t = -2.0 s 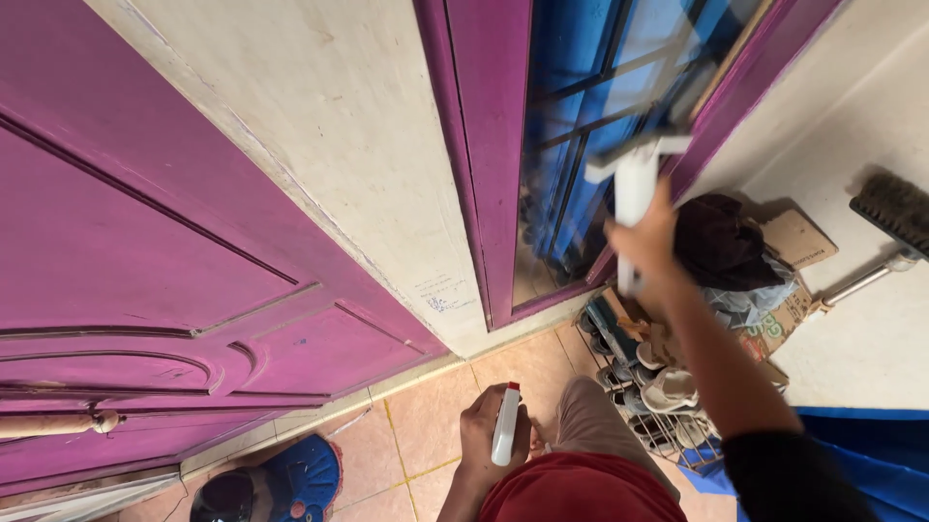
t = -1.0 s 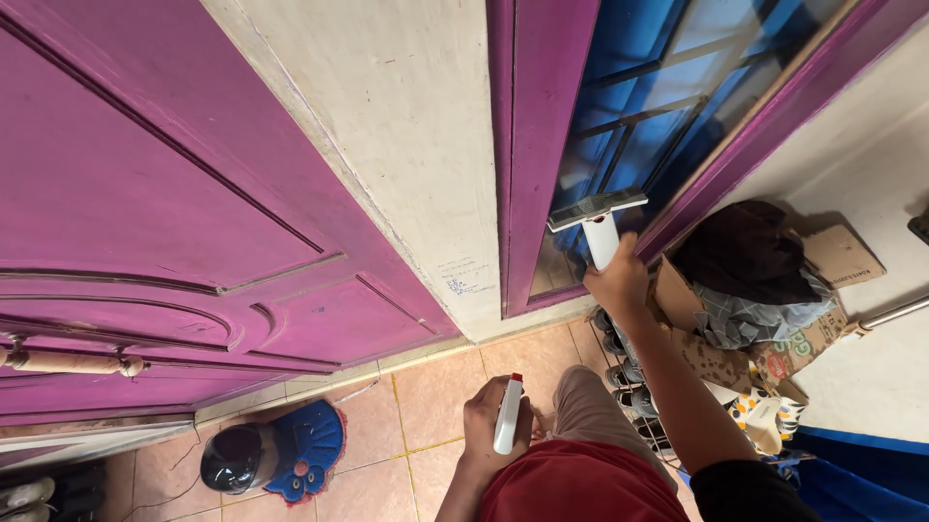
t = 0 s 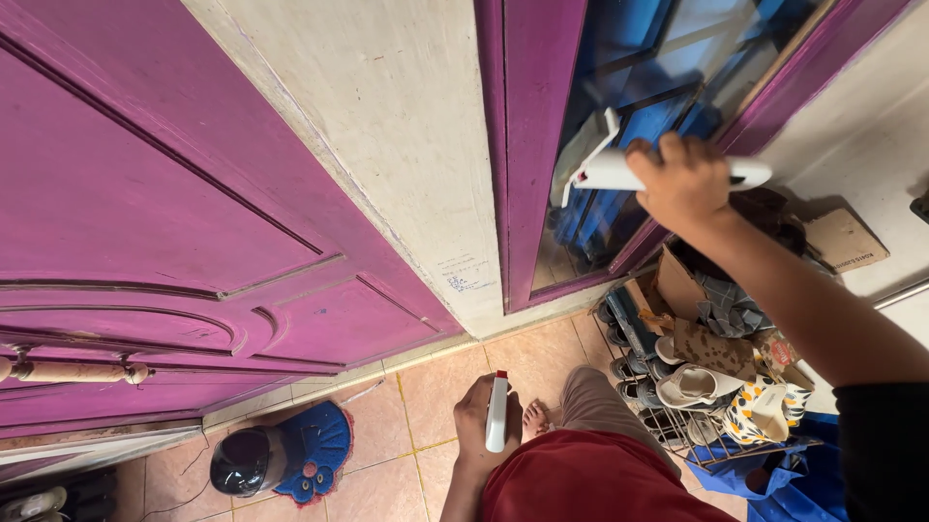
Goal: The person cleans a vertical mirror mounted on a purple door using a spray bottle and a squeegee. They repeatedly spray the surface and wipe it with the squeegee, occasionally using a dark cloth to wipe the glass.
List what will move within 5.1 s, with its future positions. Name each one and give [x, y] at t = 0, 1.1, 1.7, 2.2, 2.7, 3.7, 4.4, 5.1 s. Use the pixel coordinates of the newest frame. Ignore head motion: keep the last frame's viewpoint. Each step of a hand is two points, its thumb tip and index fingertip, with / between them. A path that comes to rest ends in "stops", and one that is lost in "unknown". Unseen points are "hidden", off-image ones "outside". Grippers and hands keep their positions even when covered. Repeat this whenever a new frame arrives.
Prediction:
white and red spray bottle: [496, 413] [516, 404] [552, 380] [565, 371] [540, 373] [521, 391] [538, 405] [569, 382]
white squeegee with grey sponge head: [631, 171] [671, 104] [710, 198] [837, 168] outside [828, 270] [875, 284] outside
left hand: [511, 392]/[508, 392] [532, 380]/[528, 381] [567, 369]/[566, 363] [583, 358]/[579, 360] [559, 361]/[554, 362] [536, 373]/[536, 373] [555, 387]/[555, 386] [587, 366]/[584, 365]
right hand: [631, 152]/[641, 144] [667, 115]/[686, 74] [622, 238]/[631, 212] [634, 260]/[662, 244] [728, 102]/[794, 55] [683, 331]/[727, 305] [704, 325]/[733, 312] [715, 318]/[743, 287]

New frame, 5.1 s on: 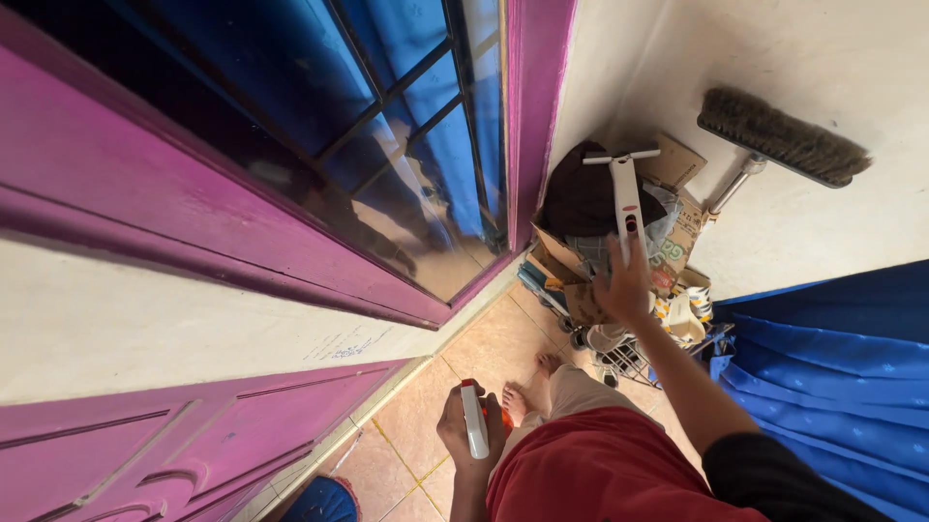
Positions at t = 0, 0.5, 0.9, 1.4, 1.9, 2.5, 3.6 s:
white and red spray bottle: [475, 419] [488, 389] [497, 388] [496, 357] [486, 356] [478, 383] [495, 382]
white squeegee with grey sponge head: [627, 207] [624, 248] stops
dark cloth: [588, 196] [588, 196] [580, 162] [668, 130] [646, 160] [621, 137] [631, 165]
left hand: [486, 395]/[483, 395] [495, 366]/[496, 366] [507, 363]/[507, 359] [507, 332]/[505, 327] [498, 334]/[495, 329] [489, 358]/[487, 356] [507, 358]/[505, 356]
right hand: [600, 273]/[610, 237] [572, 220]/[579, 178] [591, 167]/[593, 153] [656, 141]/[657, 136] [670, 181]/[688, 163] [611, 122]/[641, 112] [605, 212]/[611, 180]

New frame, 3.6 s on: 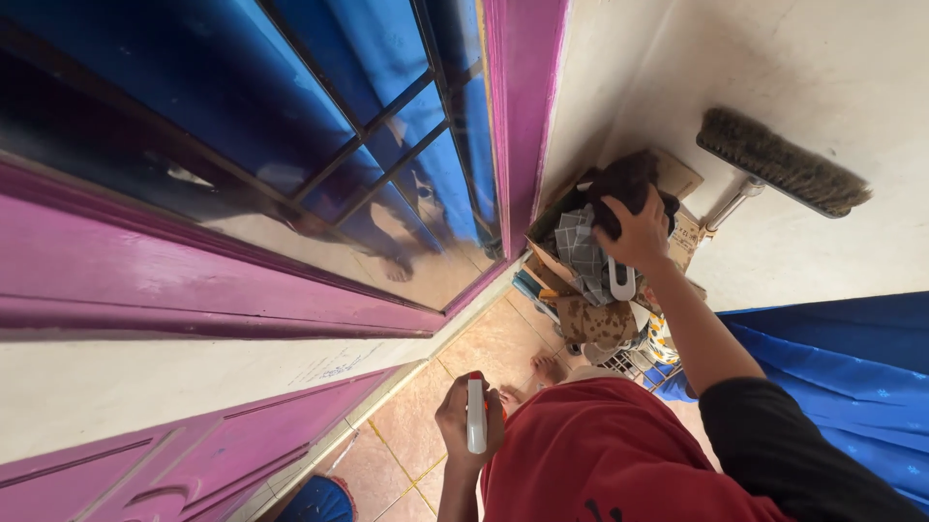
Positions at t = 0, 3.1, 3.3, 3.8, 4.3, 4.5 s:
white and red spray bottle: [476, 413] [457, 385] [444, 415] [423, 450] [433, 451] [440, 452]
dark cloth: [621, 188] hidden outside [404, 252] [394, 160] [389, 115]
left hand: [489, 388]/[487, 386] [465, 384]/[460, 383] [453, 403]/[448, 400] [430, 433]/[429, 427] [440, 436]/[440, 424] [446, 436]/[442, 427]

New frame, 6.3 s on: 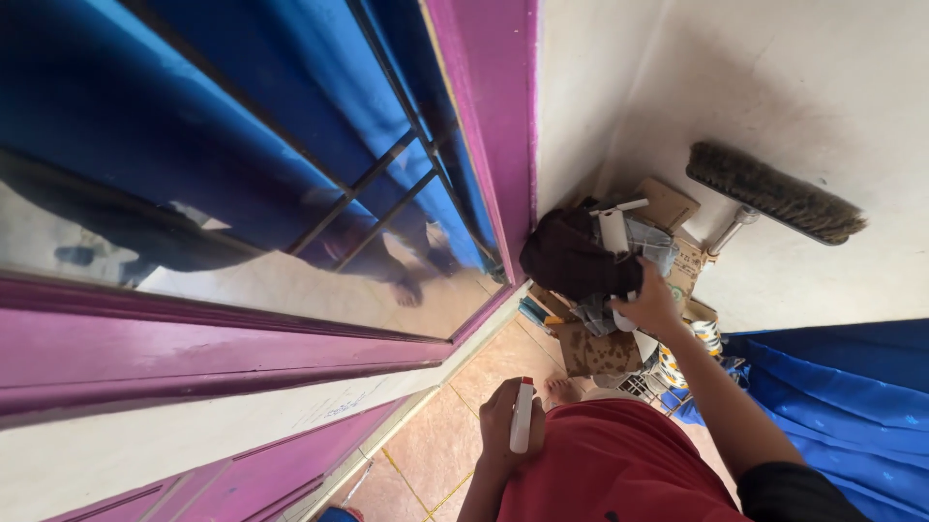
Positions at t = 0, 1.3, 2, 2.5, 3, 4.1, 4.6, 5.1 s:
white and red spray bottle: [521, 416] [527, 423] [527, 430] [522, 432] [516, 439] [443, 451] [427, 456] [416, 472]
white squeegee with grey sponge head: [617, 246] [691, 233] [672, 226] [651, 215] [649, 213] hidden hidden [621, 253]
left hand: [533, 400]/[532, 390] [542, 408]/[545, 399] [542, 413]/[545, 404] [534, 417]/[535, 410] [526, 419]/[527, 415] [463, 413]/[457, 419] [444, 399]/[428, 415] [435, 410]/[415, 418]
right hand: [613, 302]/[639, 261] [675, 301]/[689, 293] [659, 295]/[673, 282] [642, 282]/[652, 279] [633, 274]/[651, 292] unknown

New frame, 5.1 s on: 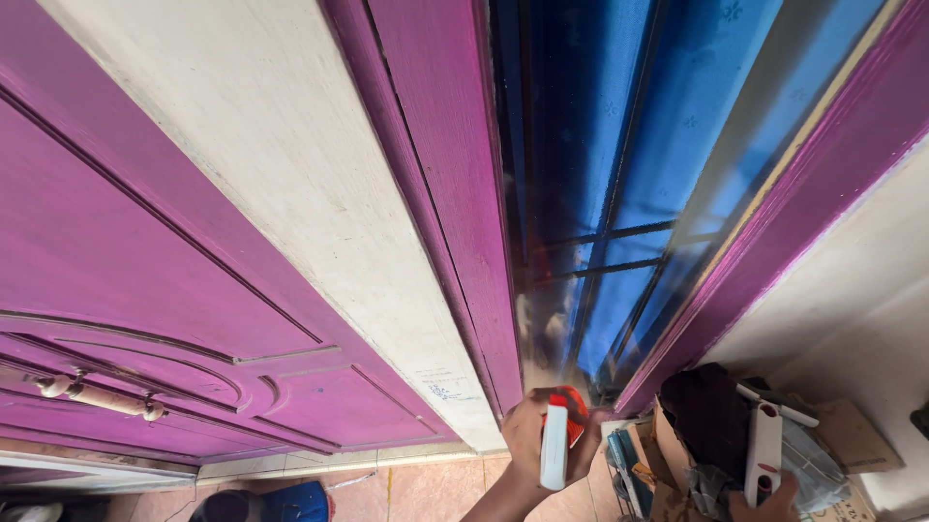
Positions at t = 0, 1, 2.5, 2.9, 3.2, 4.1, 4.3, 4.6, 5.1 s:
white and red spray bottle: [556, 441] [567, 395] [568, 374] [567, 366] [563, 382] [505, 439] [502, 466] [487, 510] [462, 513]
white squeegee with grey sponge head: [764, 449] [788, 446] [609, 337] [605, 347] [596, 327] [596, 365] [593, 384] [586, 370] [582, 341]
left hand: [602, 406]/[578, 403] [613, 370]/[586, 363] [607, 351]/[592, 347] [606, 347]/[583, 348] [603, 362]/[584, 362] [540, 422]/[524, 410] [537, 449]/[522, 441] [514, 494]/[506, 493] [490, 495]/[480, 488]
right hand: [736, 491]/[776, 475] [762, 494]/[820, 456] [606, 372]/[615, 365] [597, 391]/[608, 380] [587, 352]/[605, 346] [582, 397]/[600, 369] [582, 418]/[598, 386] [575, 398]/[594, 366] [561, 365]/[589, 341]

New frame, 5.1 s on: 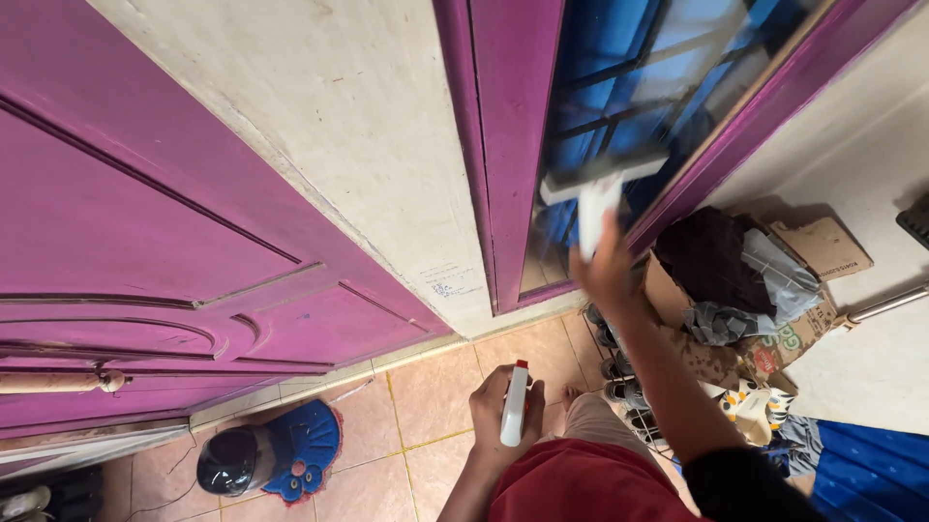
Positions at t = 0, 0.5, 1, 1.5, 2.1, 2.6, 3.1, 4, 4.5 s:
white and red spray bottle: [514, 405] [507, 405] [509, 405] [495, 402] [502, 400] [500, 398] [521, 382] [560, 378] [549, 384]
white squeegee with grey sponge head: [598, 213] [575, 354] [659, 230] [646, 228] [680, 154] [631, 199] [688, 99] [756, 158] [728, 167]
left hand: [539, 382]/[527, 378] [527, 386]/[519, 384] [530, 388]/[524, 387] [516, 382]/[508, 380] [521, 379]/[512, 380] [520, 379]/[511, 383] [542, 362]/[532, 360] [586, 361]/[573, 355] [571, 365]/[560, 363]
right hand: [577, 242]/[607, 211] [579, 395]/[584, 344] [635, 300]/[668, 205] [610, 281]/[668, 185] [641, 223]/[723, 122] [614, 237]/[644, 197] [661, 154]/[719, 101] [690, 188]/[781, 118] [684, 202]/[749, 135]

